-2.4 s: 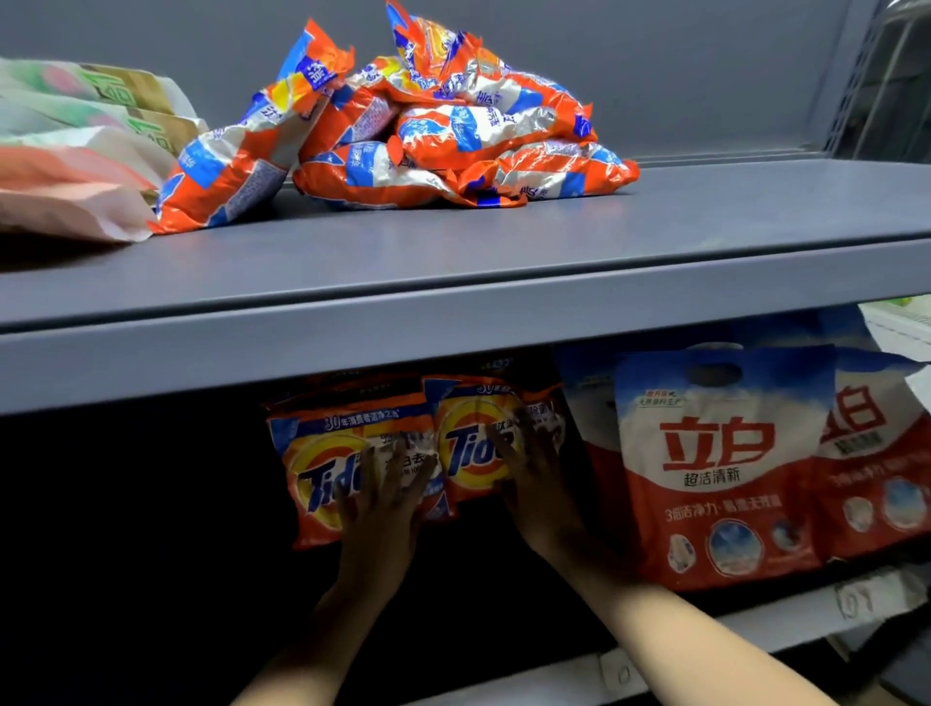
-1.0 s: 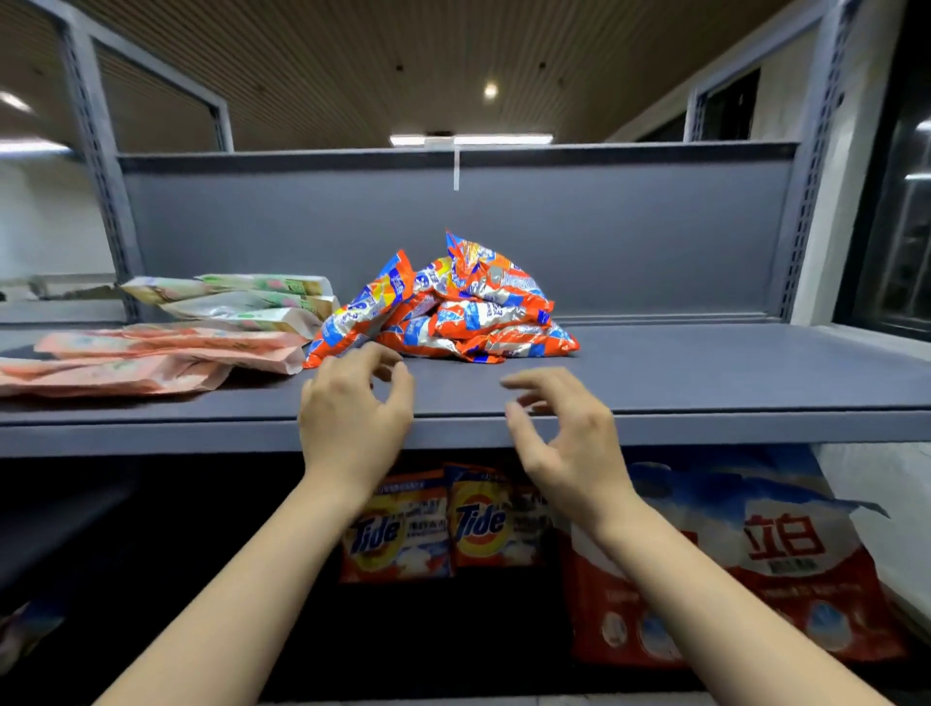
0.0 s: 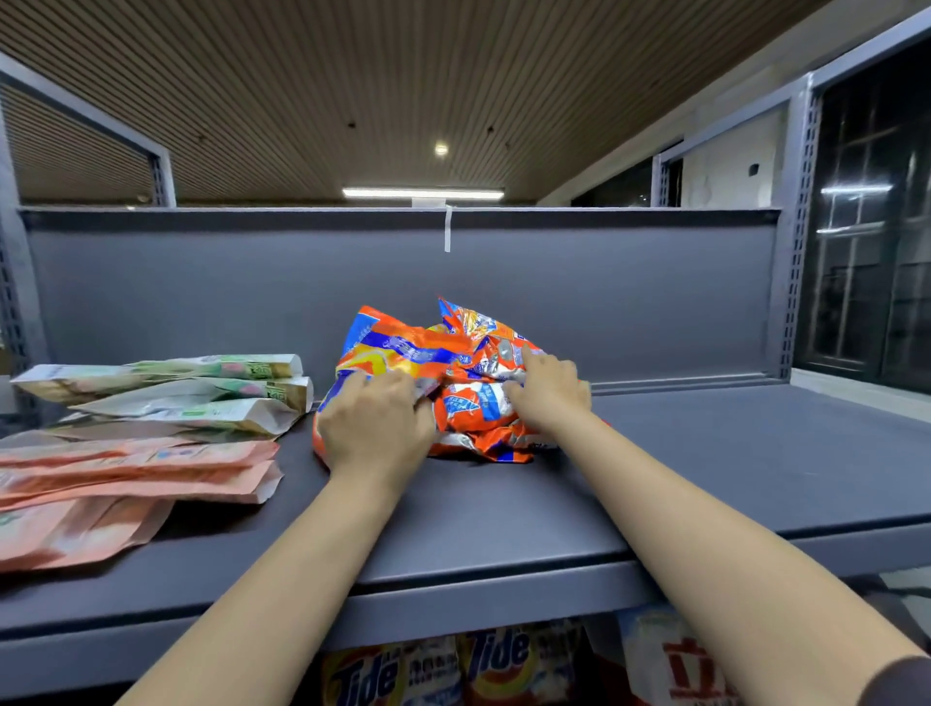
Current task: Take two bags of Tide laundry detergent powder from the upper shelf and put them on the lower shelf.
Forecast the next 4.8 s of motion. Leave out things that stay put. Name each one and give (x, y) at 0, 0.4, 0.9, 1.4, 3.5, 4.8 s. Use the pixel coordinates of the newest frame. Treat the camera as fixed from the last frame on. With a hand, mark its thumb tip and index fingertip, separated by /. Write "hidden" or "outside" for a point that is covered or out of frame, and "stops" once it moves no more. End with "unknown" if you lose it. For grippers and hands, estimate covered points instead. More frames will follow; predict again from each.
orange Tide detergent bag: (396, 367) (407, 407) (412, 430) (446, 442) outside (381, 704)
orange Tide detergent bag: (492, 344) (495, 343) (589, 373) (592, 398) outside (524, 675)
left hand: (411, 389)/(400, 395) (398, 374)/(390, 374) (346, 390)/(320, 404) (404, 398)/(403, 419) outside outside
right hand: (511, 379)/(526, 354) (540, 353)/(528, 368) (651, 374)/(647, 381) (622, 338)/(623, 331) (629, 661)/(598, 667) outside/(535, 667)

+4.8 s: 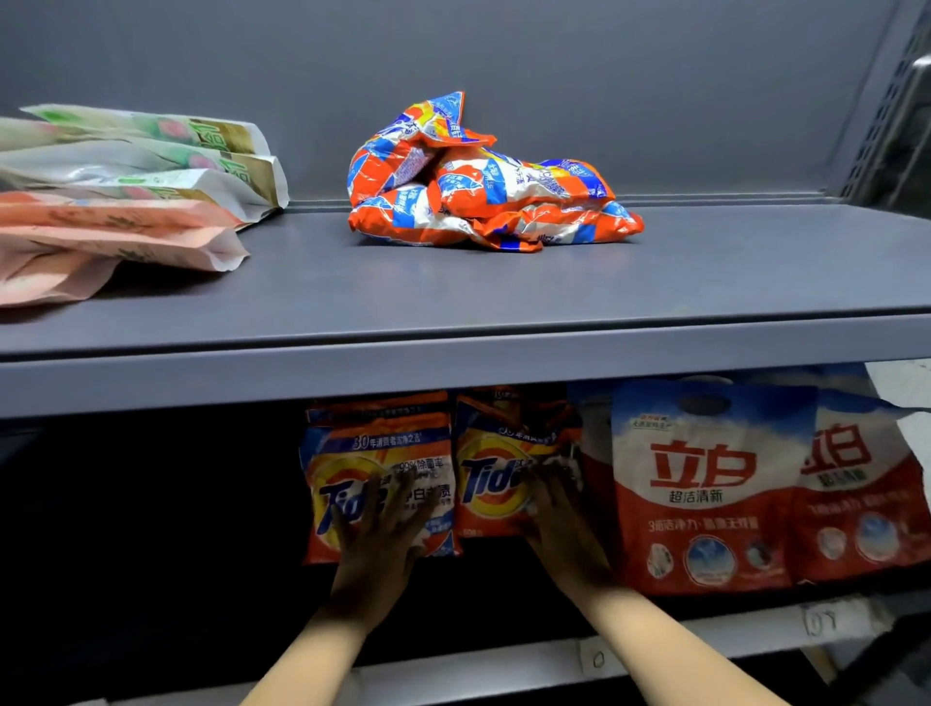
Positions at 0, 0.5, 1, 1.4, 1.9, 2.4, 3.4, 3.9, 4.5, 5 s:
orange Tide detergent bag: (403, 146) (403, 146) (403, 146) (403, 146) (425, 110) (412, 110) (436, 224) (423, 236) (368, 204) (407, 574)
orange Tide detergent bag: (516, 182) (516, 182) (516, 182) (516, 182) (508, 178) (507, 180) (633, 127) (624, 138) (822, 176) (698, 524)
left hand: (415, 575)/(430, 498) (432, 526)/(425, 484) (539, 561)/(514, 544) (530, 260)/(506, 279) (401, 160)/(377, 144) (386, 148)/(373, 150) (377, 181)/(358, 204) (349, 183)/(357, 193) (101, 147)/(108, 145) (239, 534)/(278, 552)
right hand: (518, 516)/(524, 463) (534, 525)/(527, 472) (604, 547)/(587, 500) (695, 293)/(672, 275) (566, 179)/(595, 187) (567, 177)/(573, 180) (784, 1)/(750, 38) (693, 121)/(676, 158) outside (854, 460)/(868, 526)

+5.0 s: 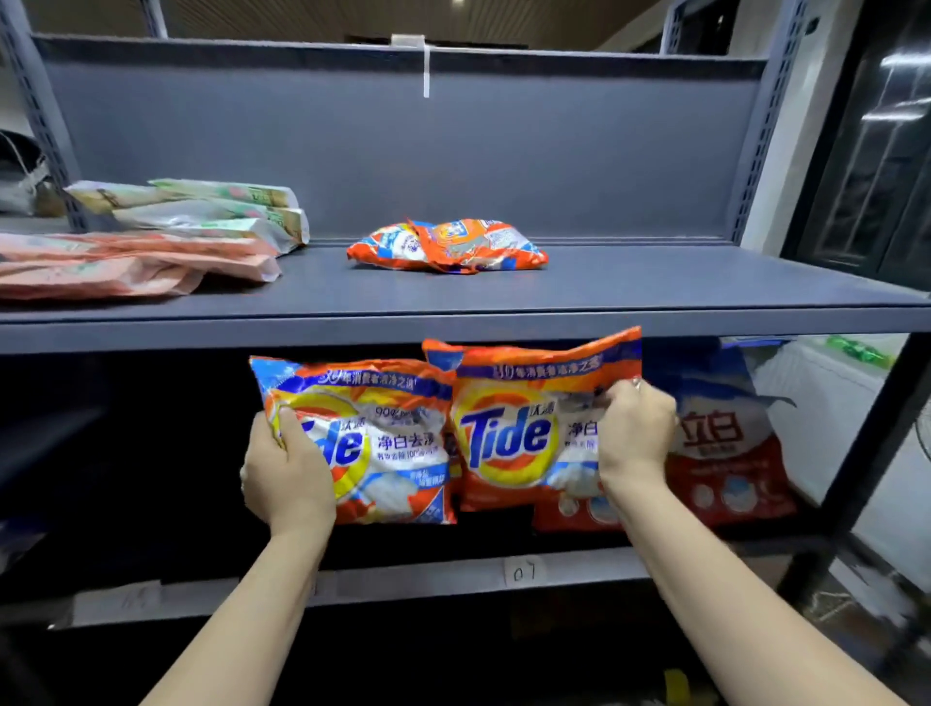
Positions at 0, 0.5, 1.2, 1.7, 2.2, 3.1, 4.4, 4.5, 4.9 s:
orange Tide detergent bag: (364, 441) (355, 484) (362, 498) (357, 488) (355, 481) (363, 465) stops
orange Tide detergent bag: (531, 422) (493, 475) (463, 466) (476, 468) (473, 464) stops
orange Tide detergent bag: (393, 247) (393, 247) (393, 247) (393, 247) (393, 247) (393, 247) (408, 237) (404, 230) (385, 245)
orange Tide detergent bag: (480, 245) (480, 245) (480, 245) (480, 245) (480, 245) (480, 245) (477, 210) (490, 199) (489, 237)
left hand: (275, 411)/(294, 430) (293, 454)/(292, 454) (340, 478)/(296, 486) (420, 530)/(407, 454) (415, 514)/(405, 446) (395, 318)/(389, 319) (413, 236)/(419, 242) (396, 219)/(398, 231) (437, 262)/(431, 259)
right hand: (618, 386)/(612, 416) (546, 450)/(537, 440) (493, 459)/(495, 409) (510, 559)/(476, 497) (488, 500)/(463, 459) (465, 359)/(461, 350) (526, 180)/(519, 210) (553, 165)/(544, 199) (524, 188)/(523, 220)

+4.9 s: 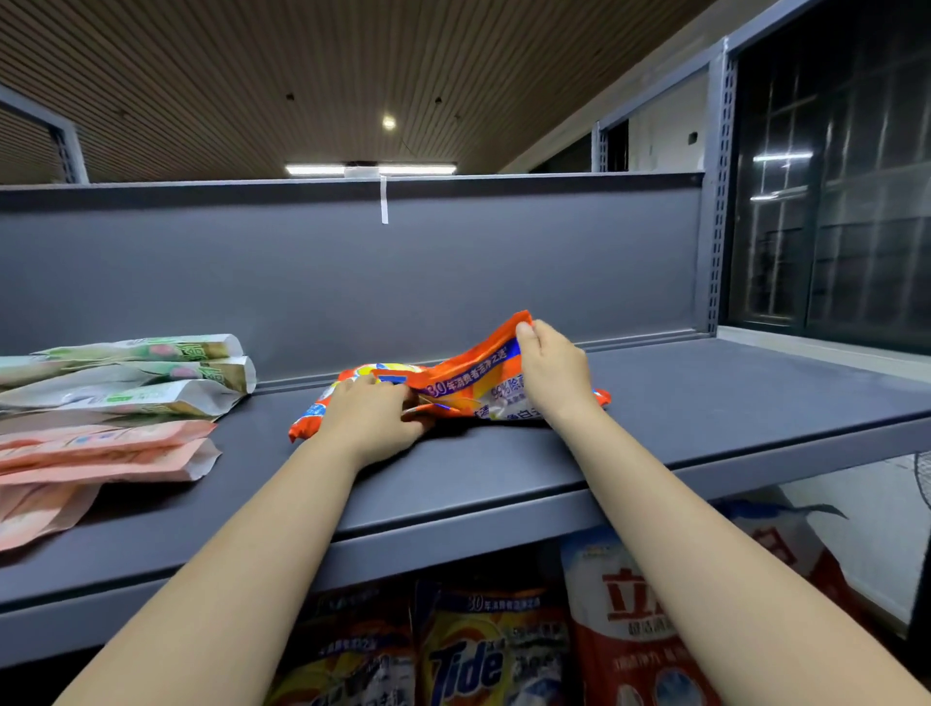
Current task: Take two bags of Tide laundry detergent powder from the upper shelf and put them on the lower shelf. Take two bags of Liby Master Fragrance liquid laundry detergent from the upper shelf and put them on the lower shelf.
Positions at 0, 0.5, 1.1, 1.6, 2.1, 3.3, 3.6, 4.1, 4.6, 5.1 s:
orange Tide detergent bag: (356, 396) (349, 400) (274, 399) (245, 626) outside outside outside outside outside outside
orange Tide detergent bag: (487, 378) (499, 357) (577, 416) (613, 570) (541, 688) outside (510, 690) (503, 685) (495, 702) (495, 702)
left hand: (424, 410)/(413, 403) (368, 382)/(378, 381) (109, 438)/(177, 452) outside outside outside outside outside outside outside
right hand: (522, 321)/(526, 357) (553, 351)/(551, 379) (706, 401)/(667, 416) (707, 556)/(699, 616) (611, 642)/(612, 701) outside/(501, 687) outside/(491, 689) outside/(491, 669) outside/(480, 690) (332, 705)/(316, 652)

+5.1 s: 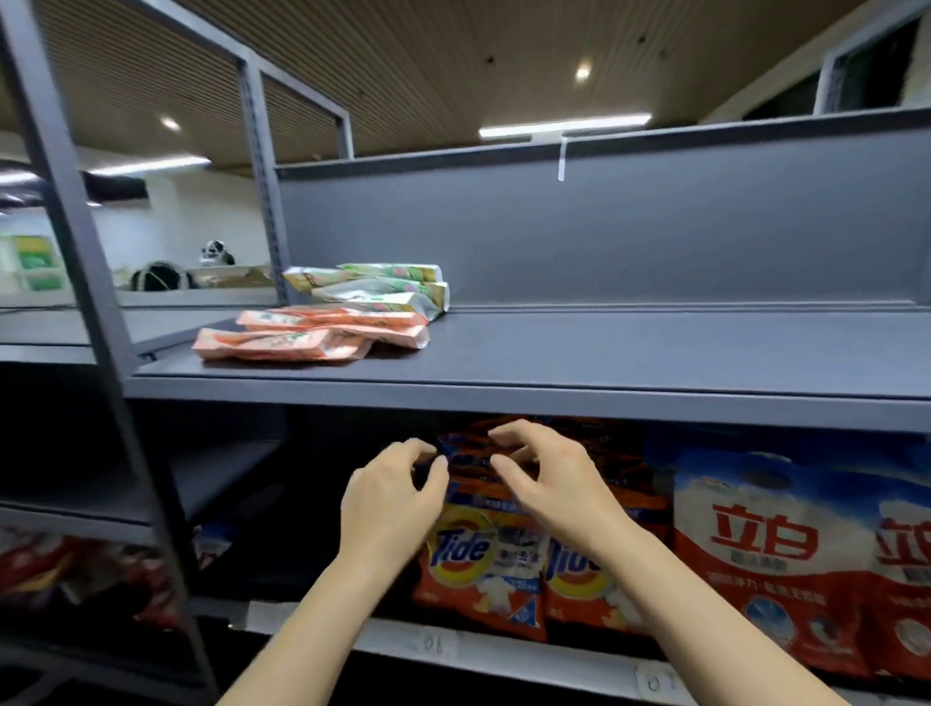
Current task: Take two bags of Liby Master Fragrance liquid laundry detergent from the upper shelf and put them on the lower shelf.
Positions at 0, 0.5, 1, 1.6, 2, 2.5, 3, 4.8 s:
pink Liby detergent pouch: hidden (283, 315) (283, 315) (298, 304) (276, 254) (231, 286) (239, 417) hidden
pink Liby detergent pouch: hidden (385, 326) (385, 326) (397, 299) (427, 261) (438, 303) (415, 416) hidden
left hand: (442, 457)/(440, 453) (276, 329)/(283, 333) (278, 295)/(293, 287) (298, 295)/(314, 305) (254, 254)/(267, 266) (210, 283)/(231, 301) (219, 409)/(236, 421) unknown
right hand: (490, 455)/(484, 432) (384, 343)/(381, 332) (363, 311)/(365, 299) (387, 295)/(384, 287) (397, 265)/(391, 273) (405, 318)/(394, 303) (392, 428)/(376, 432) unknown

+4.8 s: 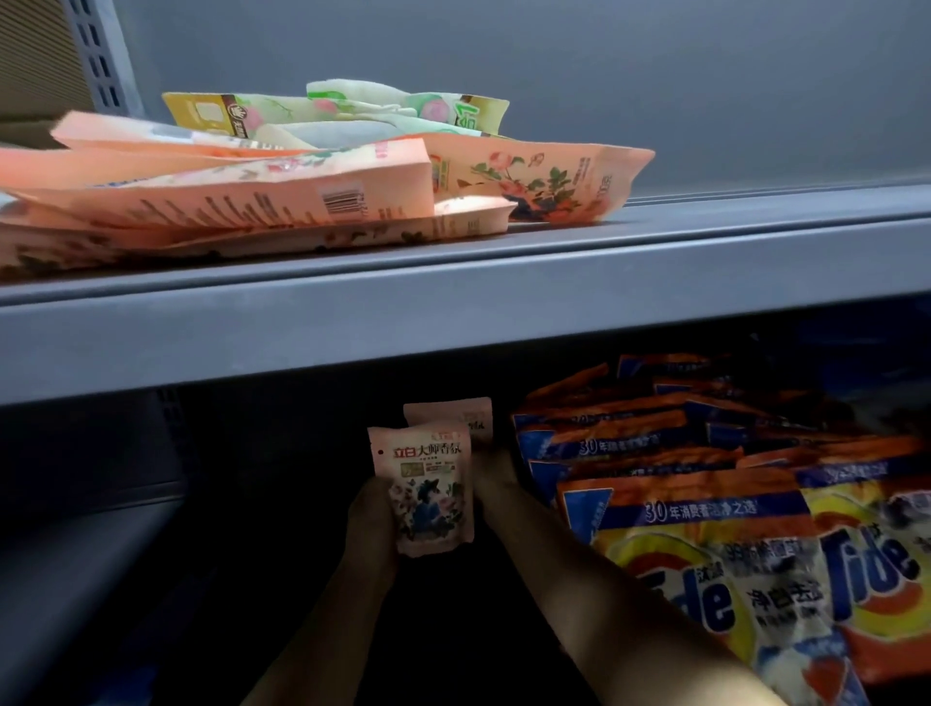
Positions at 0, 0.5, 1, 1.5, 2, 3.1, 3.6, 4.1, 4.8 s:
pink Liby detergent pouch: hidden hidden (447, 467) (501, 449) stops
pink Liby detergent pouch: (175, 137) (175, 137) (175, 137) (175, 137) (175, 137) (290, 97) outside (322, 368) (346, 646)
pink Liby detergent pouch: (538, 182) (538, 182) (538, 182) (538, 182) (538, 182) outside outside (805, 276) (496, 558)

